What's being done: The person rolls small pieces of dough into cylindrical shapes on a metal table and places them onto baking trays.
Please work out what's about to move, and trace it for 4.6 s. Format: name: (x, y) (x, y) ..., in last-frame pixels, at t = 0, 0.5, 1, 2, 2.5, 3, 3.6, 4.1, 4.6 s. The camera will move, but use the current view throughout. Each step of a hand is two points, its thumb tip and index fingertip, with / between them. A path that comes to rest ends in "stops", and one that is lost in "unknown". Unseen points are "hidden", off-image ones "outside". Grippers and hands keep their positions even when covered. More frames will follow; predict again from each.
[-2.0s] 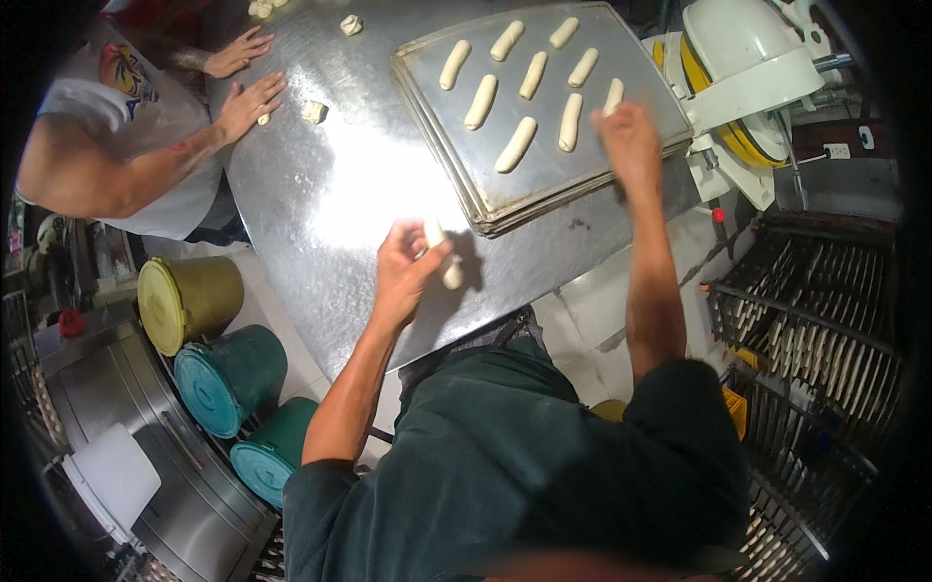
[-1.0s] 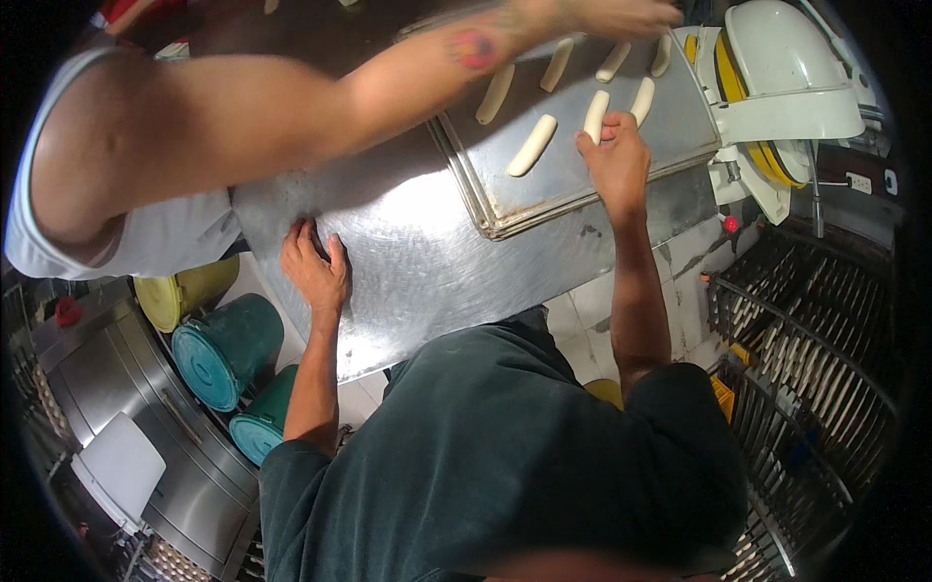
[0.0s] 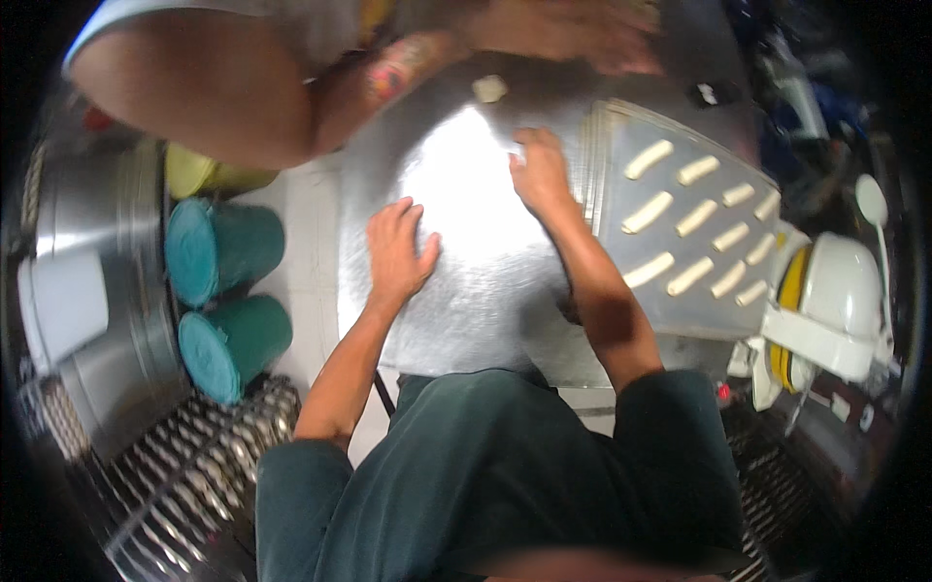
metal baking tray: (690, 226) (690, 226) (675, 212) (683, 218) (615, 222) (580, 247) (625, 456) (627, 472) (645, 465)
dough roll: (728, 279) (728, 279) (728, 279) (728, 279) (669, 305) (610, 342) (622, 523) (630, 511) (653, 489)
dough roll: (760, 249) (760, 249) (760, 249) (760, 249) (719, 295) (671, 327) (636, 539) (619, 533) (641, 505)
dough roll: (689, 276) (689, 276) (689, 276) (689, 276) (630, 287) (563, 325) (627, 502) (651, 493) (669, 479)
dough roll: (751, 292) (747, 282) (743, 268) (743, 268) (675, 290) (624, 328) (597, 519) (596, 509) (627, 483)
left hand: (431, 238)/(418, 209) (418, 238)/(406, 210) (417, 231)/(404, 206) (572, 247)/(560, 238) (471, 187)/(466, 196) (420, 233)/(430, 228) (618, 430)/(624, 416) (681, 430)/(675, 429) (688, 434)/(686, 433)
right hand: (506, 157)/(517, 137) (758, 279)/(764, 273) (764, 283)/(761, 289) (753, 301)/(752, 306) (688, 347)/(677, 342) (677, 328)/(664, 320) (594, 515)/(590, 507) (570, 512)/(569, 505) (606, 493)/(604, 484)

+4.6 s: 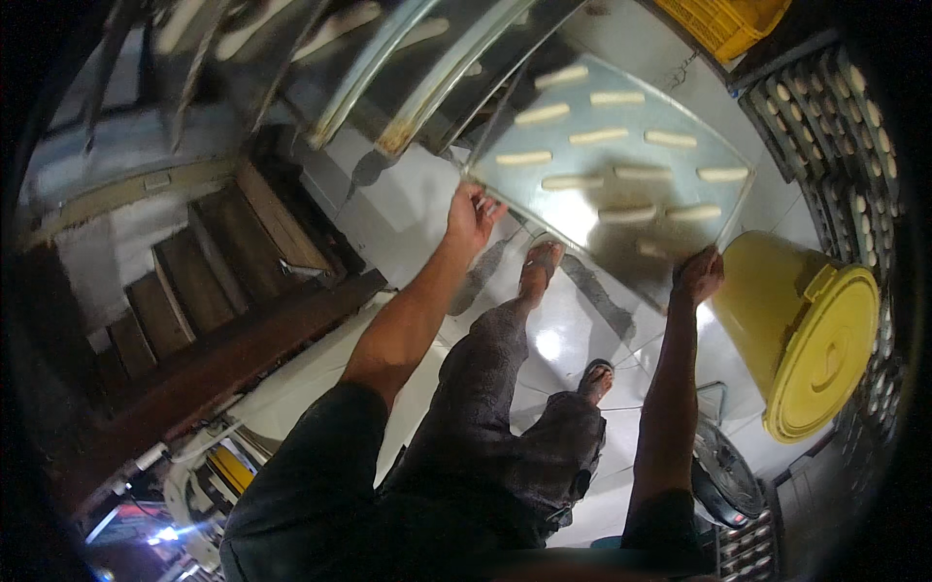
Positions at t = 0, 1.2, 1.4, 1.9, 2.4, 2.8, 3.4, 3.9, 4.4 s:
left hand: (472, 185)/(478, 179) (514, 363)/(508, 320) (527, 382)/(520, 343) (540, 533)/(530, 504) outside outside outside outside outside
right hand: (713, 245)/(697, 254) (537, 208)/(526, 187) (589, 344)/(589, 324) (618, 486)/(625, 469) (503, 579)/(494, 568) outside (391, 580)/(386, 580) outside outside

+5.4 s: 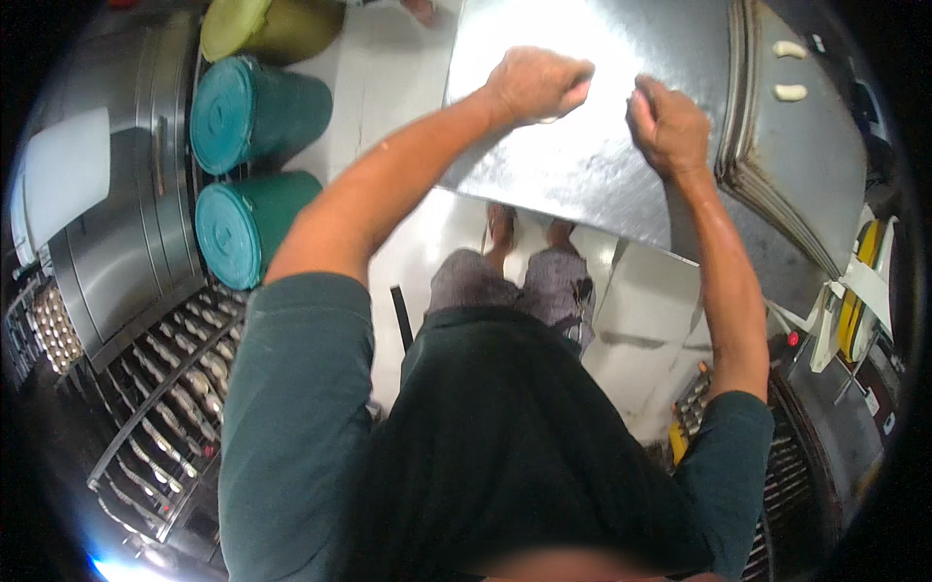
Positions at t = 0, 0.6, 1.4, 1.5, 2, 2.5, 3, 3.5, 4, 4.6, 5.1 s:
dough piece: (548, 116) hidden hidden hidden (500, 99) (527, 143) (564, 126) (570, 113) (810, 175) stops
dough piece: hidden hidden hidden hidden hidden (660, 178) (638, 163) (810, 123) (833, 127) (810, 120) hidden
left hand: (583, 91)/(577, 69) (584, 95)/(577, 71) (584, 107)/(575, 86) (585, 106)/(579, 87) (594, 125)/(586, 61) (567, 180)/(558, 116) (562, 147)/(569, 88) (561, 128)/(564, 108) (801, 217)/(815, 154) (577, 2)/outside (579, 8)/outside
right hand: (631, 100)/(638, 78) (630, 111)/(642, 85) (626, 117)/(640, 94) (623, 115)/(637, 91) (619, 122)/(658, 80) (596, 186)/(642, 138) (634, 179)/(640, 144) (815, 112)/(822, 126) (813, 177)/(816, 174) (806, 108)/(814, 124) (797, 54)/(812, 60)

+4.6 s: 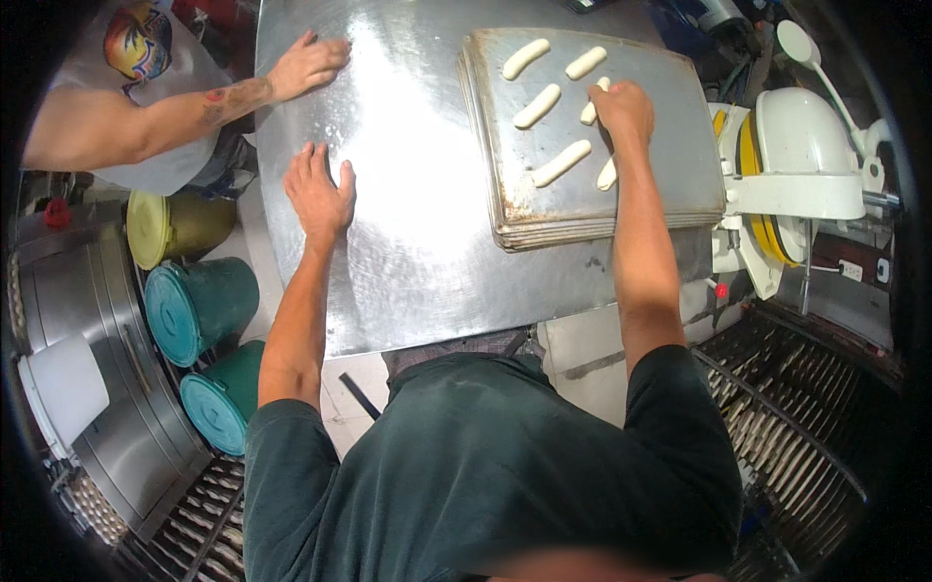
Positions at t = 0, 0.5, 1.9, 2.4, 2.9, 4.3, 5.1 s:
dough piece: hidden hidden hidden (458, 266) hidden hidden (447, 304)
left hand: (344, 165)/(320, 146) (346, 171)/(318, 151) (346, 291)/(339, 270) (380, 237)/(360, 215) (375, 249)/(359, 221) (355, 234)/(348, 210) (375, 299)/(342, 265)
right hand: (589, 90)/(611, 95) (547, 46)/(571, 34) (429, 247)/(437, 230) (401, 232)/(408, 215) (415, 253)/(406, 224) (413, 260)/(415, 235) (429, 310)/(431, 264)

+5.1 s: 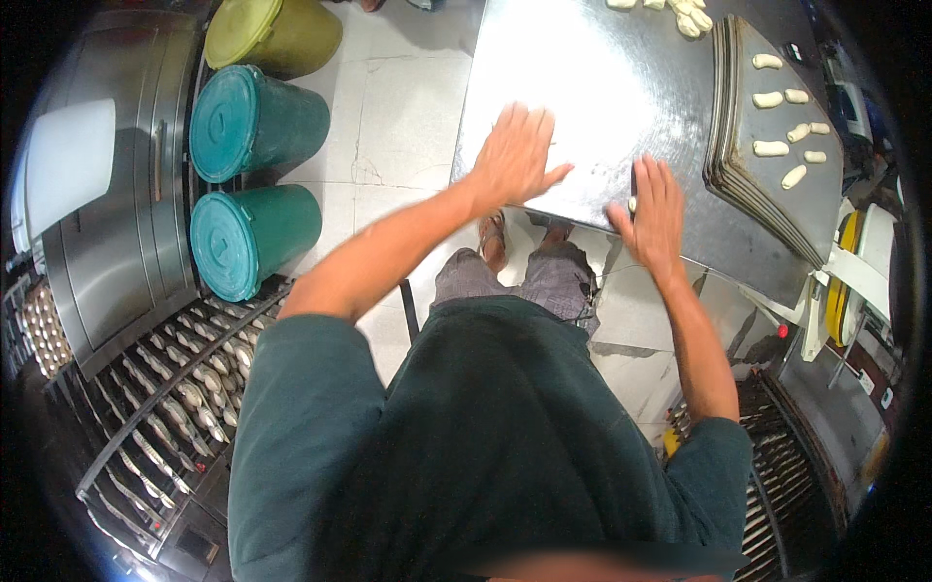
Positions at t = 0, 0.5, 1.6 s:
dough piece: (633, 205) (686, 172) (644, 166)
left hand: (563, 161)/(544, 109) (597, 105)/(569, 58) (548, 136)/(566, 95)
right hand: (610, 202)/(637, 160) (616, 130)/(650, 98) (653, 176)/(654, 161)

